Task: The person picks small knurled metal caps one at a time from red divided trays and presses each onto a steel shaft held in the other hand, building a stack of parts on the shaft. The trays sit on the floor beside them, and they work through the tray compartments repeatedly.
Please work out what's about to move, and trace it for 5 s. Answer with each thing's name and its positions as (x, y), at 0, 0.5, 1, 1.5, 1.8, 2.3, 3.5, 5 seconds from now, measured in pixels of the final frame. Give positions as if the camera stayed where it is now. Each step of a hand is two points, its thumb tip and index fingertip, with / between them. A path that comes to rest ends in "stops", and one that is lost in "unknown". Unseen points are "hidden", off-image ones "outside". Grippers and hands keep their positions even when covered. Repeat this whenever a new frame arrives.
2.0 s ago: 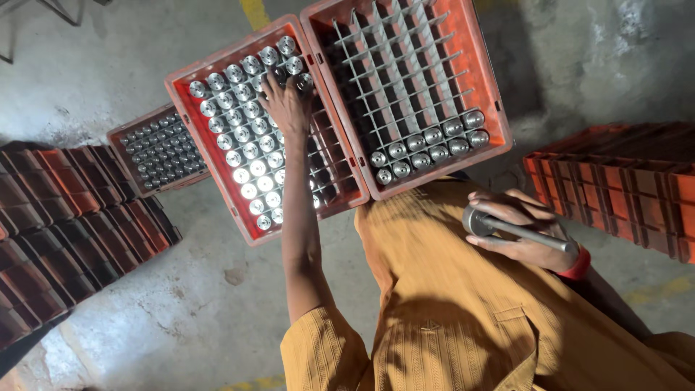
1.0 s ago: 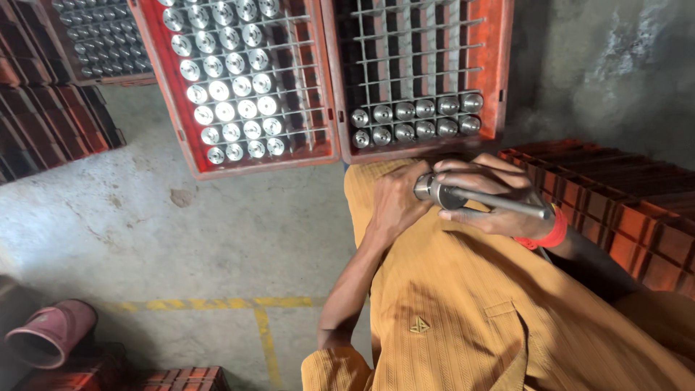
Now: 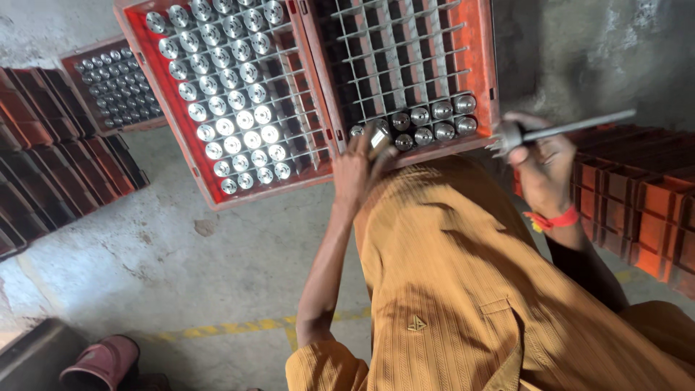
steel pin gauge with long shaft: (540, 133) (494, 162) (484, 177) (472, 158) (487, 184) (517, 206) (479, 229) (527, 201)
small cylindrical metal cap: (377, 139) (359, 123) stops
small cylindrical metal cap: (261, 45) (261, 45) (246, 66) (391, 169) (438, 189) (462, 201) (382, 121) (382, 121)
small cylindrical metal cap: (274, 13) (274, 13) (274, 13) (274, 13) (274, 13) (274, 13) (271, 24) (469, 198)
left hand: (394, 153)/(374, 124) (294, 95)/(290, 75) (268, 60)/(237, 50) (411, 174)/(400, 168) (455, 196)/(446, 169) (483, 216)/(483, 188) (288, 33)/(259, 10) (485, 212)/(488, 183)
right hand: (512, 154)/(509, 120) (490, 175)/(472, 149) (464, 198)/(462, 164) (446, 194)/(447, 153) (460, 220)/(453, 178) (497, 242)/(483, 193) (444, 246)/(456, 206) (513, 245)/(510, 190)

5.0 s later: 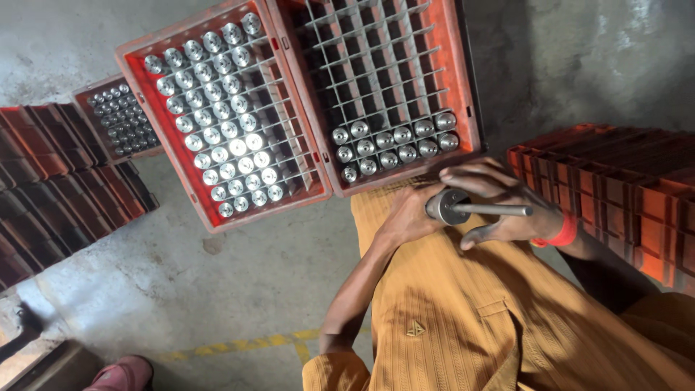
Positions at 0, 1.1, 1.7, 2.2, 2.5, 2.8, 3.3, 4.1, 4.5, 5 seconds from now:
steel pin gauge with long shaft: (475, 209) (465, 218) (466, 200) (449, 179) (460, 203) (469, 208) (516, 199) (439, 155) (413, 129) (379, 160)
small cylindrical metal cap: (437, 206) (368, 128) stops
small cylindrical metal cap: (251, 24) (251, 24) (223, 103) (404, 198) (420, 207) (427, 210) (388, 136) (381, 124) stops
small cylindrical metal cap: (241, 56) (241, 56) (241, 56) (241, 56) (241, 56) (241, 56) (241, 56) (260, 89) (269, 104) (363, 180)
left hand: (449, 221)/(451, 191) (256, 56)/(227, 34) (244, 108)/(226, 96) (421, 206)/(413, 182) (436, 218)/(431, 194) (441, 225)/(440, 197) (391, 157)/(388, 128) (240, 67)/(210, 56) (262, 92)/(268, 89) (380, 190)/(361, 171)
right hand: (464, 253)/(456, 198) (428, 236)/(442, 194) (437, 222)/(444, 184) (426, 215)/(427, 171) (445, 239)/(429, 191) (457, 252)/(442, 182) (466, 219)/(484, 180) (424, 168)/(429, 160) (400, 144)/(404, 128) (379, 177)/(373, 160)

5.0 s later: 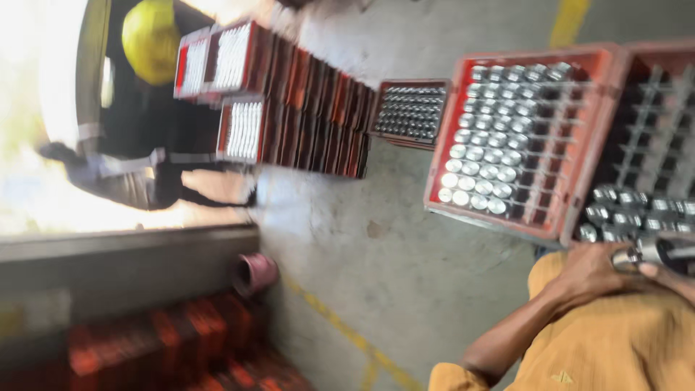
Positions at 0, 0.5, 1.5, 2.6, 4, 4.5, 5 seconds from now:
steel pin gauge with long shaft: (667, 252) outside outside outside outside outside outside
small cylindrical metal cap: (627, 258) outside outside stops
small cylindrical metal cap: (560, 73) (560, 73) (560, 73) (560, 140) outside outside outside
left hand: (657, 280)/(637, 247) outside (651, 224)/(670, 200) (552, 142)/(559, 126) outside (622, 244)/(628, 228) (489, 218)/(483, 208)
right hand: (654, 270)/(654, 248) outside outside outside outside outside outside

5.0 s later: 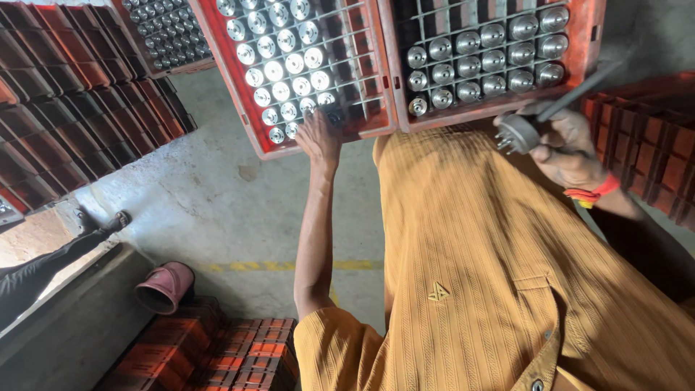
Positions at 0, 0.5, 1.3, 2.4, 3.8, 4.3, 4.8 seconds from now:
steel pin gauge with long shaft: (541, 117) (511, 115) (596, 116) (594, 117) (686, 100) (641, 114) (566, 105)
small cylindrical metal cap: (331, 117) (315, 117) (530, 138) (538, 123) (488, 89) (423, 27) (423, 27)
left hand: (332, 117)/(320, 111) (330, 116)/(316, 100) (547, 153)/(548, 122) (552, 137)/(556, 92) (515, 101)/(491, 68) (408, 68)/(410, 43) (347, 104)/(320, 95)
right hand: (534, 153)/(526, 115) (499, 153)/(494, 117) (585, 178)/(584, 117) (559, 162)/(572, 71) (613, 121)/(646, 69) (584, 140)/(610, 88) (528, 132)/(540, 97)

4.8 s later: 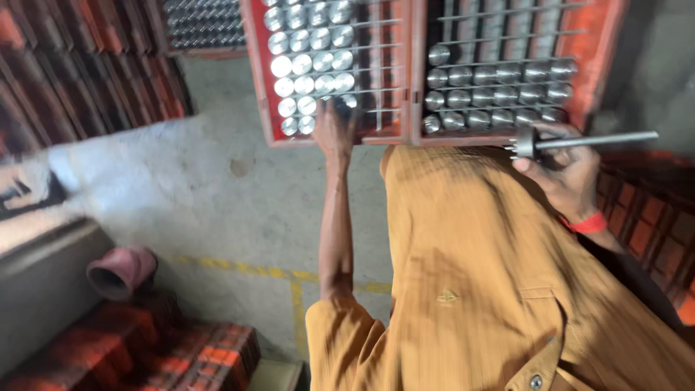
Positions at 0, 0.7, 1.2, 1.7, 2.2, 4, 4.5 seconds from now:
steel pin gauge with long shaft: (557, 142) (551, 111) (577, 178) (680, 164) (604, 145) hidden (594, 95)
small cylindrical metal cap: (345, 104) (474, 132) (525, 172) (506, 126) (455, 48) stops
left hand: (358, 111)/(335, 97) (483, 138)/(476, 119) (544, 184)/(556, 156) (526, 141)/(517, 107) (415, 91)/(421, 65) unknown
right hand: (522, 161)/(536, 133) (510, 145)/(530, 101) (563, 220)/(560, 166) (603, 183)/(646, 133) (552, 165)/(577, 121) unknown

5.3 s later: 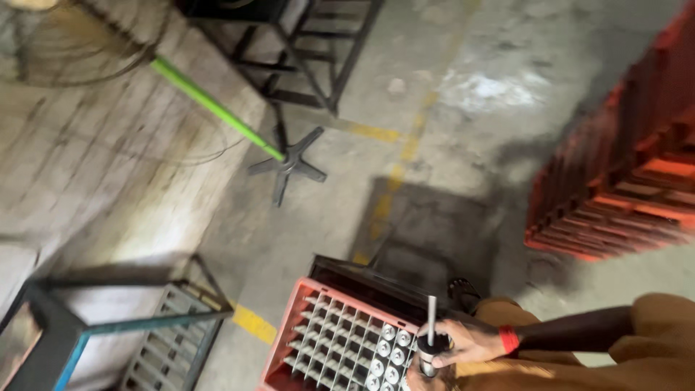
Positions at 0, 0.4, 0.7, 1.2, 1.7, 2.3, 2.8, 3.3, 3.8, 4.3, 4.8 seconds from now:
steel pin gauge with long shaft: (431, 331) (447, 302) (458, 251) (443, 226) (443, 319) (418, 373) (413, 354) (395, 382) (415, 342) (429, 367) (432, 316)
small cylindrical metal cap: (428, 366) (453, 342) (454, 327) (364, 362) (359, 369) stops
small cylindrical metal cap: outside outside outside outside outside outside outside outside (431, 366) (436, 388) outside
left hand: (439, 353)/(430, 336) (473, 339)/(461, 329) (466, 324)/(447, 324) (374, 380)/(354, 367) outside outside outside outside (440, 362)/(424, 362) (448, 387)/(432, 375) outside
right hand: (436, 369)/(418, 339) (464, 335)/(436, 314) (467, 278)/(445, 262) (452, 251)/(432, 234) (447, 347)/(435, 326) outside/(412, 377) (424, 382)/(412, 363) outside/(398, 390) (433, 368)/(416, 351) outside/(427, 379) (436, 343)/(427, 323)

